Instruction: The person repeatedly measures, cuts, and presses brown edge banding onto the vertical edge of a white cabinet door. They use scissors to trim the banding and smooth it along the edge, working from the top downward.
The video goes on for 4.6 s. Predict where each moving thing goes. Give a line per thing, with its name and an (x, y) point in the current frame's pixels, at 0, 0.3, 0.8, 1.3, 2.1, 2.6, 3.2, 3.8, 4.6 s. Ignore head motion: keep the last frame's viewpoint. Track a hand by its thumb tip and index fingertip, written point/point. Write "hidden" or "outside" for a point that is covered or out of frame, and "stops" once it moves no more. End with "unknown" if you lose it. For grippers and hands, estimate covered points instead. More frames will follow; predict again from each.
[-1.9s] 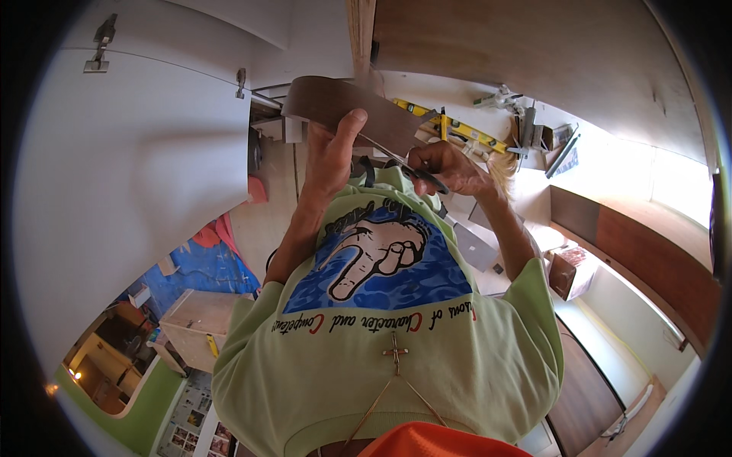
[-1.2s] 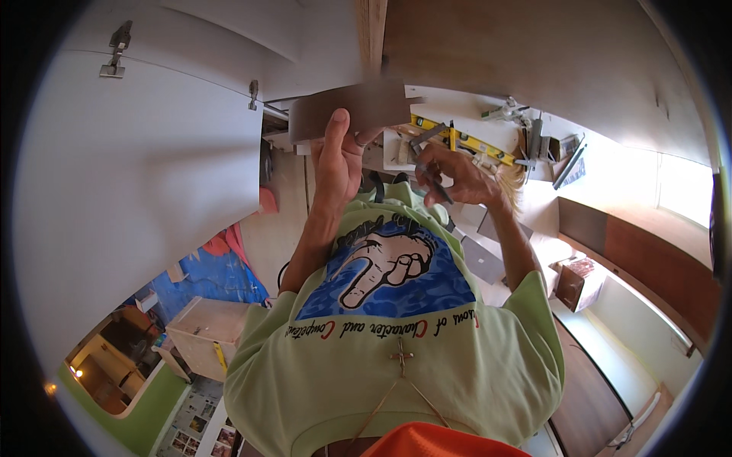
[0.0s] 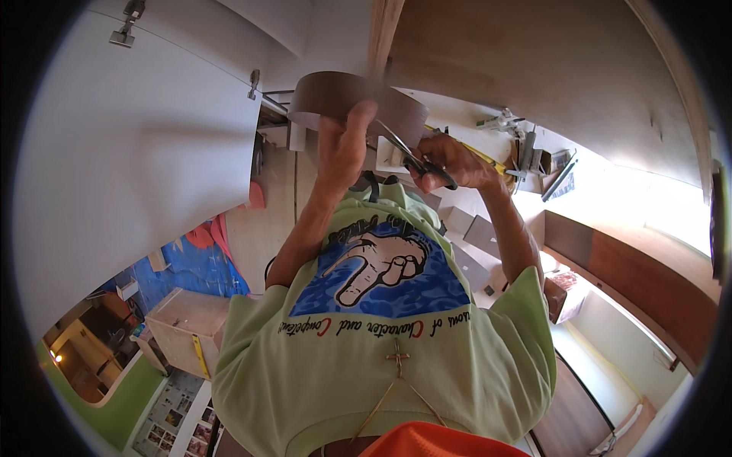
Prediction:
brown edge banding strip: (343, 94) (345, 95) (349, 98) (350, 94) (366, 75) (367, 38) outside outside hidden
black-handled scissors: (414, 158) (414, 162) (407, 173) (430, 185) (441, 109) hidden hidden hidden hidden
left hand: (369, 107)/(365, 92) (361, 107)/(365, 93) (352, 103)/(367, 103) (326, 95)/(358, 76) (356, 99)/(397, 72) (335, 78)/(377, 36) (340, 34)/outside outside unknown
right hand: (426, 191)/(417, 173) (420, 193)/(418, 177) (413, 202)/(414, 188) (412, 210)/(410, 174) (396, 115)/(407, 103) unknown

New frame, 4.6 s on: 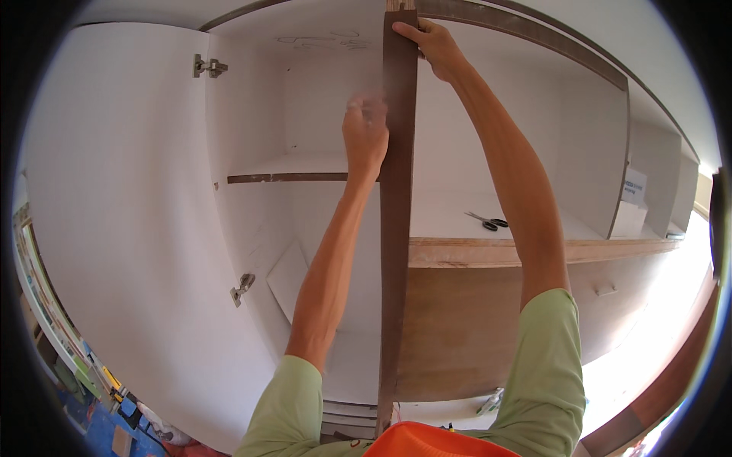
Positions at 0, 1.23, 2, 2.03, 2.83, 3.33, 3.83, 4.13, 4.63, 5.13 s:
brown edge banding strip: (396, 194) (400, 191) (399, 201) (399, 198) (397, 198) (393, 196) (387, 200) (384, 195) (375, 194) (373, 193)
left hand: (385, 106)/(382, 99) (401, 60)/(391, 49) (425, 65)/(386, 36) (423, 63)/(387, 34) (417, 55)/(383, 22) (405, 31)/(386, 6) (398, 23)/(387, 4) (405, 18)/(388, 6) outside outside
right hand: (394, 25)/(394, 29) (402, 17)/(422, 8) (406, 25)/(416, 10) (404, 23)/(414, 7) (398, 21)/outside (414, 20)/(424, 5) (410, 37)/(415, 29) (402, 47)/(413, 31) (400, 46)/(411, 30) (395, 41)/(413, 17)

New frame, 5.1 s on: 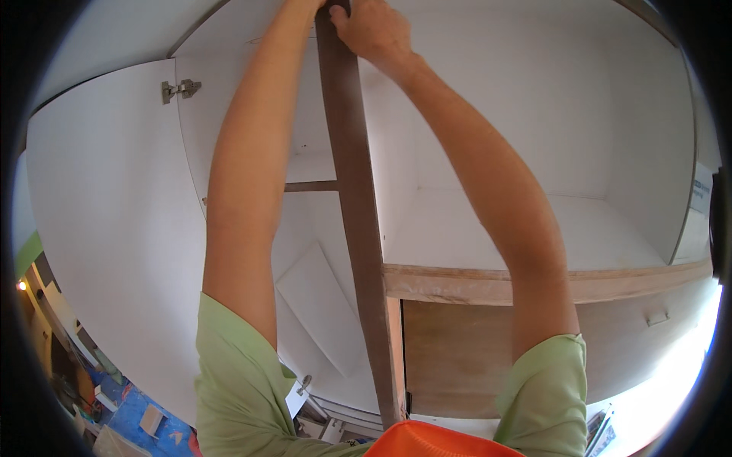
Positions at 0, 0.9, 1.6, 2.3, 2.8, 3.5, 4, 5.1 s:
brown edge banding strip: (359, 200) (386, 186) (394, 169) (393, 175) (383, 177) (365, 199) (338, 278) (345, 382)
left hand: outside outside outside outside outside outside (323, 150)/(321, 123) (343, 337)/(346, 312)
right hand: (338, 7)/outside outside outside outside outside (346, 5)/outside (351, 177)/(354, 150) (521, 230)/(531, 223)

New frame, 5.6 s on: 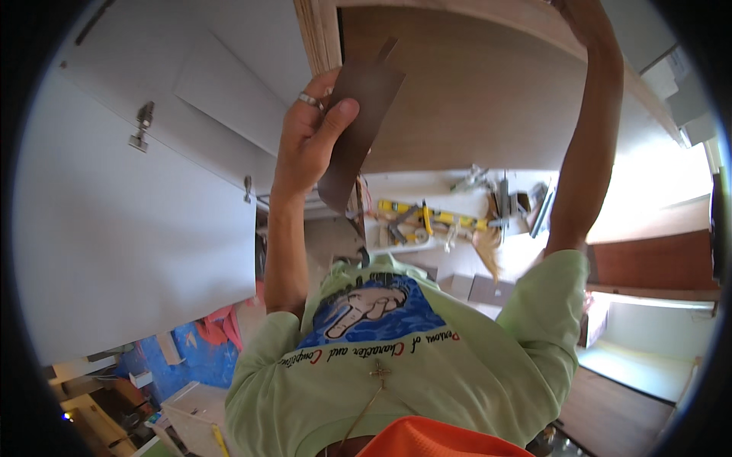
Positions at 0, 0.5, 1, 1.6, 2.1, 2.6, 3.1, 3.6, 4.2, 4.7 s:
brown edge banding strip: (359, 128) (400, 226) (367, 229) (358, 226) (372, 223) (369, 220) (370, 216) (369, 212) (365, 211) (363, 212)
black-handled scissors: (464, 92) (432, 230) (398, 237) (429, 269) (420, 283) (423, 275) (421, 269) (420, 264) (415, 262) (412, 263)
left hand: (353, 102)/(355, 73) (400, 225)/(408, 205) (363, 266)/(366, 256) (366, 227)/(364, 221) (380, 225)/(378, 220) (380, 224)/(380, 218) (380, 221)/(384, 218) (381, 215)/(385, 214) (376, 212)/(380, 211) (374, 213)/(376, 210)
right hand: outside (418, 230)/(430, 222) (393, 236)/(401, 234) (424, 275)/(418, 275) (427, 297)/(423, 296) (430, 287)/(425, 285) (428, 280)/(420, 278) (420, 274)/(418, 270) (417, 270)/(412, 269) (415, 271)/(417, 271)

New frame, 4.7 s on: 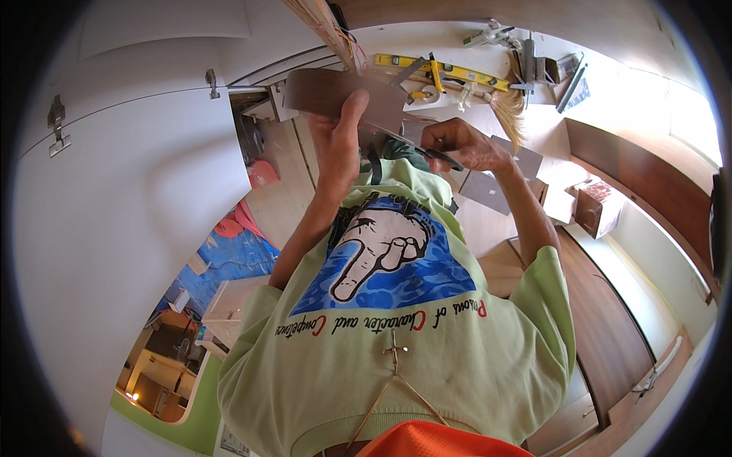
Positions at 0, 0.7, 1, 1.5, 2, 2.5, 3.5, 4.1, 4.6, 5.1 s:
brown edge banding strip: (343, 94) (344, 102) (347, 102) (349, 96) (349, 101) (348, 105) (355, 109) (351, 112) stops
left hand: (360, 93)/(363, 87) (364, 106)/(359, 91) (366, 103)/(360, 88) (356, 98)/(361, 87) (351, 100)/(369, 100) (356, 108)/(362, 99) (351, 107)/(379, 115) (356, 115)/(359, 104) (354, 115)/(375, 125) (353, 113)/(374, 116)
right hand: (427, 167)/(429, 162) (426, 169)/(426, 165) (427, 171)/(429, 163) (425, 163)/(424, 159) (425, 171)/(426, 163) (424, 174)/(414, 161) (427, 177)/(424, 169) (423, 177)/(415, 166) (424, 177)/(426, 173) (430, 182)/(429, 178)

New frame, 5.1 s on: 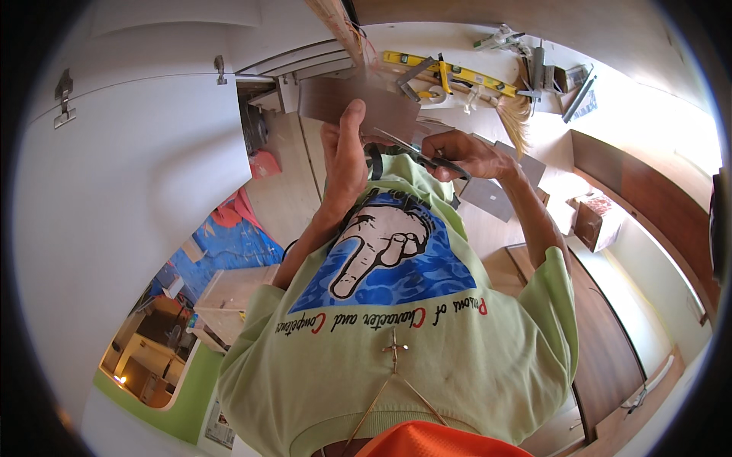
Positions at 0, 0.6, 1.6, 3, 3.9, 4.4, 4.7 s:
brown edge banding strip: (357, 103) (364, 99) (365, 102) (366, 111) (367, 111) (360, 103) (359, 86)
black-handled scissors: (423, 157) (422, 150) (424, 153) (426, 160) (422, 158) (427, 169) (461, 111)
left hand: (356, 100)/(376, 105) (359, 104)/(377, 97) (358, 102)/(385, 97) (351, 106)/(391, 119) (359, 111)/(389, 106) (341, 101)/(391, 100) (332, 95)/(387, 75)
right hand: (429, 176)/(429, 173) (430, 169)/(425, 164) (432, 175)/(431, 167) (434, 178)/(433, 174) (430, 178)/(433, 173) (438, 199)/(426, 172) (437, 144)/(437, 110)

